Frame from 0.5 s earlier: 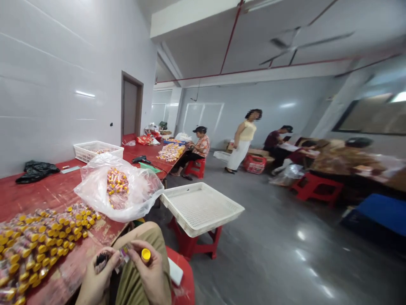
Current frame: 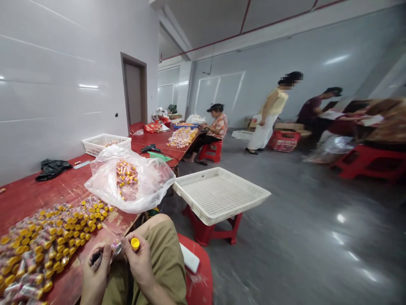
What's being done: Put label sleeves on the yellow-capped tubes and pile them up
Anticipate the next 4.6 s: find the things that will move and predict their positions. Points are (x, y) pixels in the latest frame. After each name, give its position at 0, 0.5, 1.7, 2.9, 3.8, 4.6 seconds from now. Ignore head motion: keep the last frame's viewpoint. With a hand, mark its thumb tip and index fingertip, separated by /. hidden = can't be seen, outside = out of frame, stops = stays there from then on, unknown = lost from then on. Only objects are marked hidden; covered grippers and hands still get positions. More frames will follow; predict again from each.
yellow-capped tube: (133, 244) hidden (142, 222) (125, 232) (114, 231) hidden
bundle of printed label sleeves: (96, 258) (102, 238) (112, 233) (110, 249) (100, 250) (102, 251)
single printed label sleeve: (117, 248) (117, 230) (126, 229) (115, 230) (112, 230) hidden
left hand: (111, 246)/(109, 254) (110, 228)/(110, 239) (120, 227)/(122, 237) (115, 226)/(118, 244) (105, 230)/(110, 245) (105, 239)/(104, 234)

